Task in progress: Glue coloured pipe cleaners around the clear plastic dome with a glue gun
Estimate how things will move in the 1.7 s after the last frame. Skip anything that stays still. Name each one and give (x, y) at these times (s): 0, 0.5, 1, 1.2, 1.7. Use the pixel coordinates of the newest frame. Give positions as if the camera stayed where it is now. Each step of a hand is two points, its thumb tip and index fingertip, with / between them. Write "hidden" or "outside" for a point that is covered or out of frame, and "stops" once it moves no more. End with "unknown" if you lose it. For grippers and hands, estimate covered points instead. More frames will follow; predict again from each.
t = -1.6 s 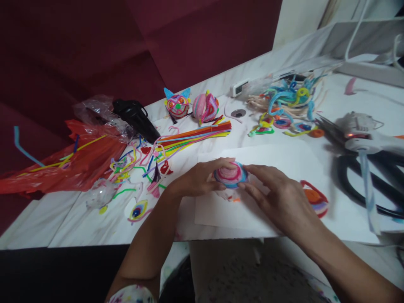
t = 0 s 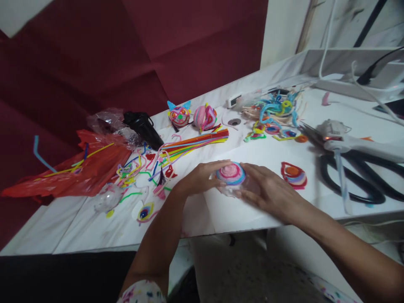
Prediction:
clear plastic dome wrapped with pipe cleaners: (231, 177) (236, 171) stops
left hand: (227, 185)/(233, 163) (235, 179)/(236, 161) (238, 177)/(237, 162) (239, 179)/(237, 162) (236, 183)/(236, 163)
right hand: (238, 189)/(236, 166) (251, 181)/(247, 156) (252, 180)/(247, 159) (252, 180)/(247, 160) (248, 180)/(246, 162)

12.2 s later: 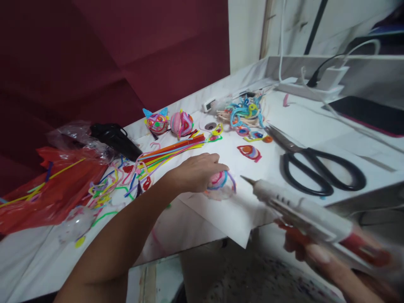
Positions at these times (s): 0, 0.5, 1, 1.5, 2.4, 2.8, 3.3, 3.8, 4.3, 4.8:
white hot glue gun: hidden (316, 145) (310, 146) (303, 148) stops
left hand: (210, 178)/(224, 175) (209, 180)/(220, 174) (210, 185)/(222, 172) (208, 183)/(221, 174) (209, 183)/(223, 175) (210, 184)/(221, 176) (211, 186)/(219, 180) (220, 195)/(221, 181) (217, 192)/(221, 181) (215, 189)/(220, 180)

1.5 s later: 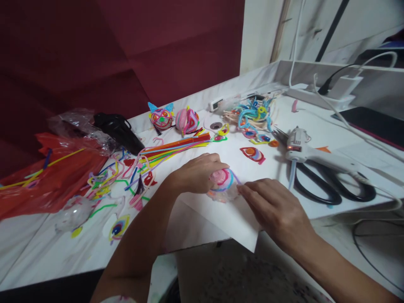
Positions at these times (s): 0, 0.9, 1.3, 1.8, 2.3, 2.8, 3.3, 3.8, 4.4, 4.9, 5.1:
left hand: (213, 182)/(226, 173) (214, 181)/(229, 175) (215, 183)/(227, 176) (216, 185)/(225, 180) (225, 195)/(226, 181) (222, 191)/(226, 181) (221, 188)/(226, 180) (217, 190)/(228, 166) (217, 190)/(226, 167) (224, 195)/(225, 170) (225, 195)/(225, 171)
right hand: (249, 198)/(236, 189) (236, 203)/(228, 195) (234, 204)/(225, 196) (234, 203)/(225, 195) (234, 198)/(226, 194) (236, 193)/(235, 191) (226, 187)/(236, 183) (228, 186)/(228, 172) (227, 187)/(228, 172) (239, 211)/(240, 188) (234, 220)/(233, 198)

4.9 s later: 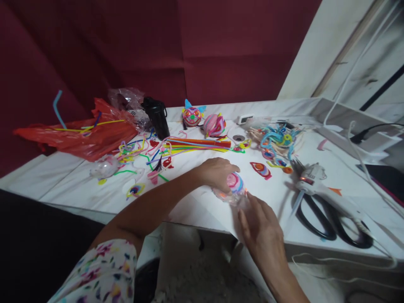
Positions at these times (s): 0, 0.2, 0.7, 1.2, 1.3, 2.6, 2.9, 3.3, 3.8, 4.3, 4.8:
left hand: (230, 194)/(237, 175) (232, 194)/(237, 176) (234, 192)/(229, 176) (231, 189)/(233, 170) (232, 189)/(232, 169) (229, 190)/(234, 169) (227, 190)/(235, 169) (228, 190)/(233, 169) (236, 191)/(237, 177) (234, 178)/(238, 180) (232, 179)/(238, 179)
right hand: (240, 209)/(246, 193) (233, 215)/(238, 198) (239, 209)/(243, 189) (237, 201)/(235, 180) (238, 202)/(237, 180) (241, 194)/(237, 183) (240, 193)/(234, 187) (240, 190)/(234, 188) (238, 189)/(231, 189) (237, 190)/(230, 192) (239, 191)/(230, 194)

